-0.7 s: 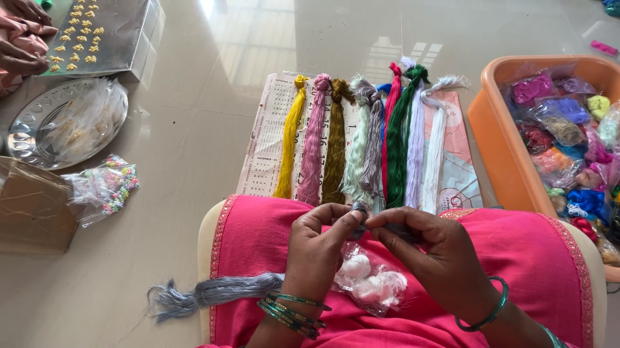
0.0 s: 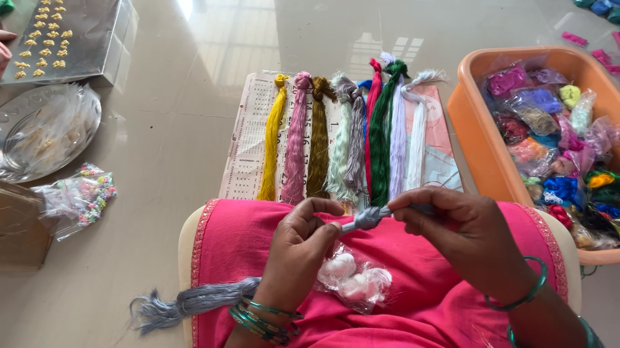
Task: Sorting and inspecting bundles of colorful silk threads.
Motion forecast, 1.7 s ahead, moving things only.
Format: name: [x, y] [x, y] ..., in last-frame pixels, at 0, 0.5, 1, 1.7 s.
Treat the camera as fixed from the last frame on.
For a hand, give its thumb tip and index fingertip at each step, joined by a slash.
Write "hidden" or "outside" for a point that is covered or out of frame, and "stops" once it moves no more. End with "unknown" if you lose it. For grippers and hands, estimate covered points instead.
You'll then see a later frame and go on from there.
left hand: [337, 225]/[341, 213] [363, 240]/[370, 238] [362, 243]/[371, 243] [368, 246]/[378, 240]
right hand: [408, 220]/[397, 206] [419, 246]/[399, 215] [378, 258]/[363, 232] [404, 244]/[396, 229]

